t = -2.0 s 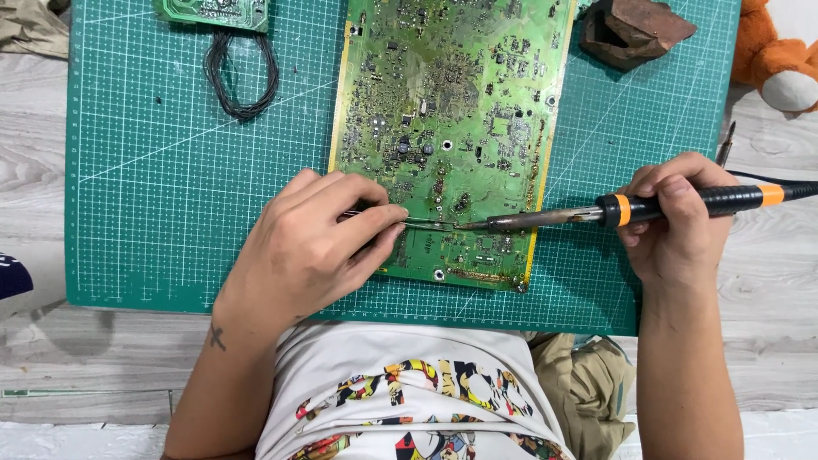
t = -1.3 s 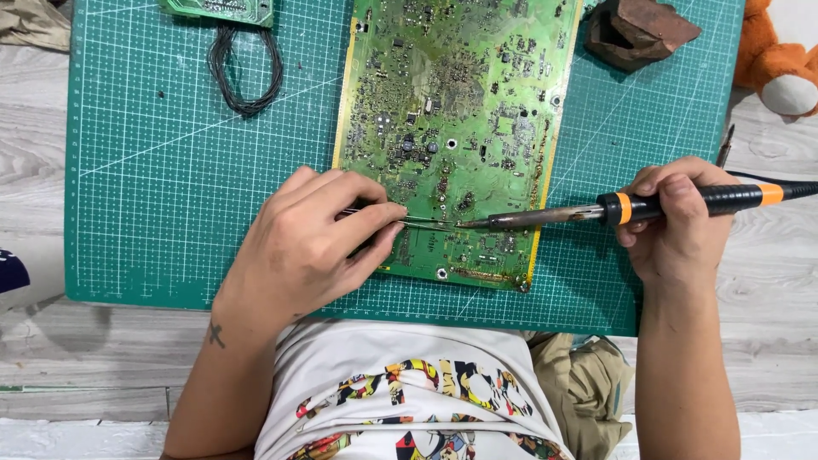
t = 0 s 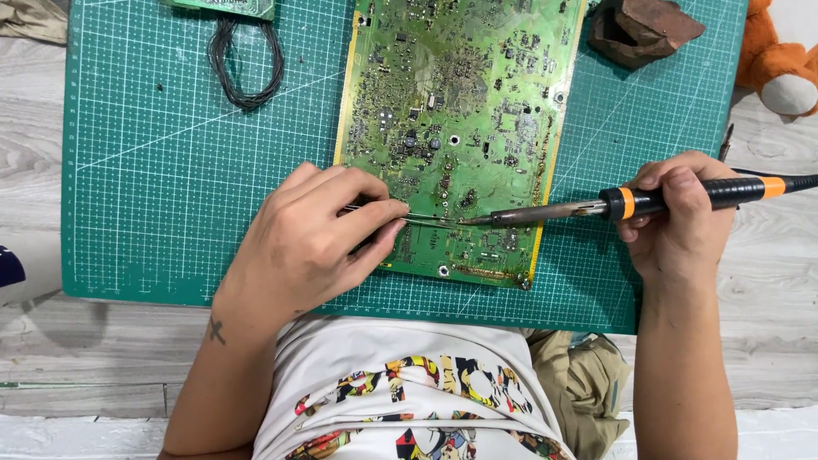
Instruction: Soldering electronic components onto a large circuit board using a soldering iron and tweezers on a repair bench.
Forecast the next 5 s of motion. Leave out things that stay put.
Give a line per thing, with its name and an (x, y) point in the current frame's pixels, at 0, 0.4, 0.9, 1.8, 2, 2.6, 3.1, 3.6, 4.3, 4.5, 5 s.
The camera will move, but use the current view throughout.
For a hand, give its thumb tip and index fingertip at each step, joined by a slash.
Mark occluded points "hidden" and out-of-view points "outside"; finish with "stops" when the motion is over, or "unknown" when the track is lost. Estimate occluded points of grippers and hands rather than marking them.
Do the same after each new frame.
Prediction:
black and orange soldering iron: (639, 202) (641, 202) (643, 202) (653, 205) (663, 215) (671, 232) (678, 234) (683, 233) (648, 214) stops
metal tweezers: (405, 217) (404, 217) (404, 218) (404, 217) (406, 216) (424, 232) (424, 237) (418, 232) (406, 217) stops
left hand: (400, 215)/(401, 212) (399, 215)/(396, 212) (397, 216)/(398, 213) (399, 215)/(396, 211) (399, 215)/(401, 209) (422, 233)/(420, 222) (422, 238)/(415, 231) (415, 229)/(412, 221) (401, 215)/(398, 212) stops
right hand: (670, 162)/(647, 188) (674, 162)/(651, 187) (675, 162)/(654, 190) (696, 173)/(666, 194) (701, 191)/(678, 204) (705, 217)/(684, 218) (718, 220)/(692, 221) (719, 220)/(694, 221) (675, 193)/(657, 199) stops

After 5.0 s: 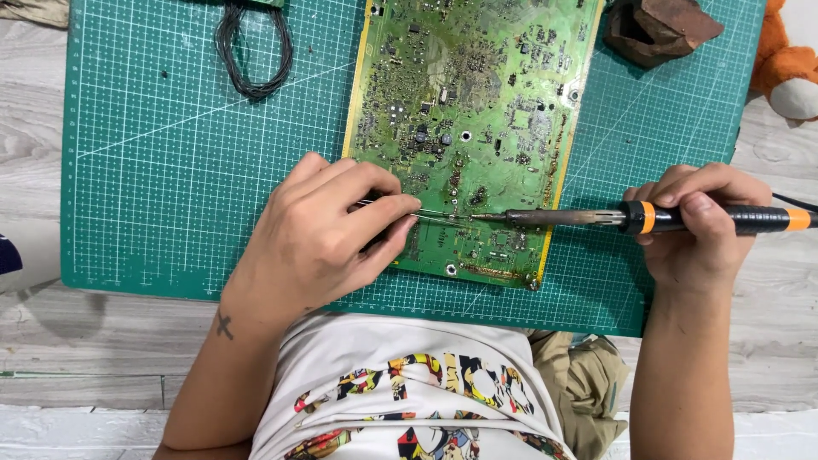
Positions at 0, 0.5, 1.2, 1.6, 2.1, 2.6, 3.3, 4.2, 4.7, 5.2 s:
black and orange soldering iron: (657, 217) (661, 220) (660, 218) (661, 226) (661, 227) (672, 226) outside outside outside outside
metal tweezers: (417, 212) (417, 212) (418, 212) (420, 215) (419, 215) (418, 215) (433, 211) (628, 31) outside outside
brown box of rosin flux: (658, 28) (658, 28) (658, 28) (658, 28) (658, 28) (658, 28) (658, 28) (680, 31) (660, 27) (660, 28)
left hand: (412, 210)/(409, 206) (411, 209)/(409, 206) (415, 213)/(414, 206) (417, 215)/(415, 208) (417, 213)/(415, 210) (414, 215)/(413, 208) (426, 220)/(427, 207) (675, 4)/outside outside (677, 27)/outside
right hand: (685, 197)/(665, 205) (690, 200)/(669, 205) (688, 195)/(667, 204) (694, 208)/(666, 210) (696, 210)/(671, 212) (710, 210)/(680, 211) outside outside outside outside

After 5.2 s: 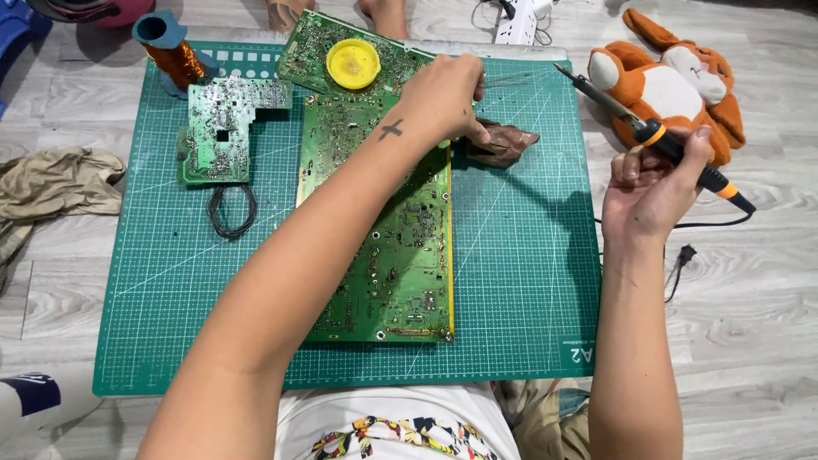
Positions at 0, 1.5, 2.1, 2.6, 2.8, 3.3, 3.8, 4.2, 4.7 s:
black and orange soldering iron: (651, 133) (582, 202) (538, 231) (533, 226) (541, 227) (527, 230) (539, 223) (591, 214) (534, 277)
metal tweezers: (487, 82) (317, 195) (311, 205) (307, 203) (307, 203) (302, 201) (297, 200) (291, 215) (315, 275)
brown box of rosin flux: (500, 144) (491, 171) stops
left hand: (495, 146)/(469, 97) (326, 209)/(298, 207) (317, 215)/(295, 211) (312, 214)/(282, 212) (311, 213)/(281, 211) (306, 211)/(279, 210) (302, 209)/(272, 210) (306, 224)/(280, 213) (322, 284)/(302, 271)
right hand: (708, 133)/(668, 140) (611, 185)/(596, 191) (543, 225)/(541, 232) (527, 225)/(534, 222) (543, 216)/(552, 217) (531, 220)/(540, 220) (535, 222)/(547, 218) (622, 210)/(611, 217) (555, 251)/(542, 261)

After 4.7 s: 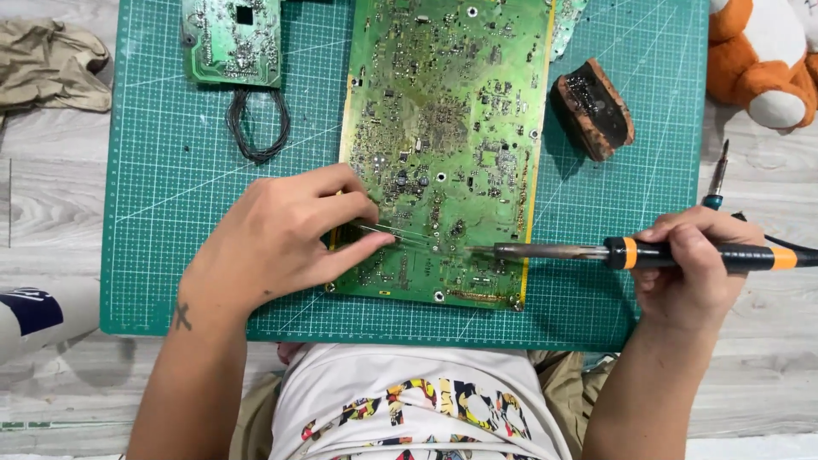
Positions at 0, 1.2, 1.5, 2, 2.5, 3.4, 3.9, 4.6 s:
black and orange soldering iron: (638, 253) (610, 245) (612, 246) (628, 249) (618, 248) (633, 259) (628, 258) (627, 262)
metal tweezers: (380, 229) (379, 220) (383, 222) (386, 225) (385, 227) (406, 236) stops
left hand: (389, 241)/(363, 221) (385, 226)/(360, 214) (390, 231)/(362, 215) (392, 229)/(365, 220) (389, 231)/(359, 224) (410, 239)/(386, 226) stops
right hand: (679, 226)/(650, 234) (648, 224)/(619, 229) (647, 226)/(618, 231) (667, 225)/(636, 230) (655, 227)/(625, 232) (672, 232)/(644, 234) (667, 232)/(642, 236) (666, 238)/(640, 239)

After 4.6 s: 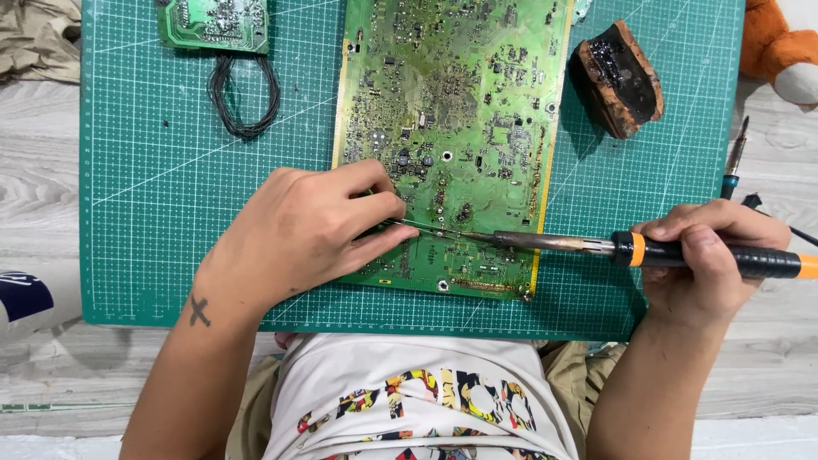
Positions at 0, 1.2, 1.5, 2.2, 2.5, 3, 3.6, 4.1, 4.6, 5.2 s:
black and orange soldering iron: (648, 252) (647, 254) (645, 252) (660, 220) (642, 196) (621, 162) (557, 106) (497, 86) (480, 85) (471, 86)
left hand: (412, 229)/(386, 218) (405, 228)/(382, 214) (404, 228)/(381, 214) (401, 225)/(374, 214) (396, 227)/(369, 216) (396, 226)/(366, 216) (394, 230)/(368, 219) (398, 234)/(367, 223) (401, 237)/(377, 223) (406, 239)/(382, 221)
right hand: (695, 226)/(663, 226) (694, 233)/(670, 232) (695, 225)/(671, 228) (723, 177)/(693, 192) (707, 135)/(673, 169) (663, 85)/(647, 125) (552, 32)/(559, 55) (467, 25)/(503, 50) (437, 32)/(482, 54) (431, 33)/(457, 37)

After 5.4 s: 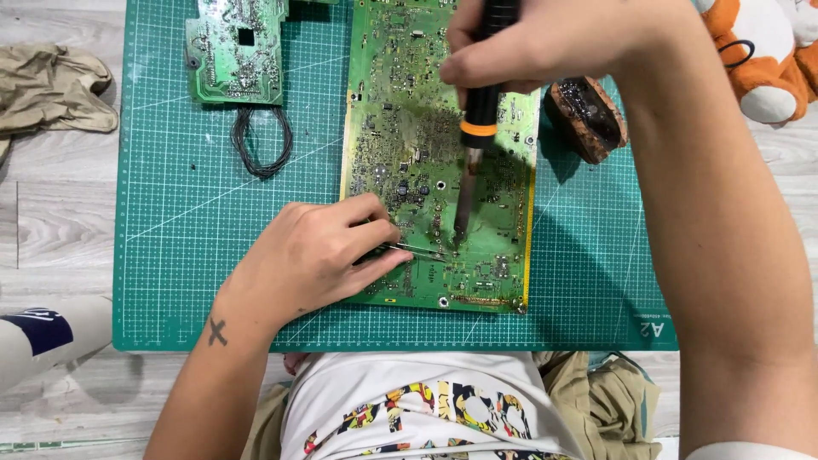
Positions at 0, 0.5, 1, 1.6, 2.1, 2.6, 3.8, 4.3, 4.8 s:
black and orange soldering iron: (479, 124) (633, 163) (678, 297) (657, 305) (656, 308) (655, 311) (661, 311) (658, 315) (662, 318)
metal tweezers: (403, 248) (409, 247) (450, 258) (495, 247) stops
left hand: (406, 256)/(385, 241) (413, 255)/(389, 241) (456, 271)/(434, 255) (495, 246)/(464, 232) (488, 243)/(452, 238) (490, 243)/(453, 238) (484, 244)/(449, 235) (484, 242)/(447, 234) (488, 242)/(454, 234)
right hand: (451, 77)/(478, 97) (667, 99)/(651, 122) (735, 294)/(698, 293) (707, 301)/(674, 302) (700, 302)/(678, 307) (700, 305)/(678, 313) (709, 302)/(684, 311) (711, 309)/(681, 312) (719, 315)/(687, 320)

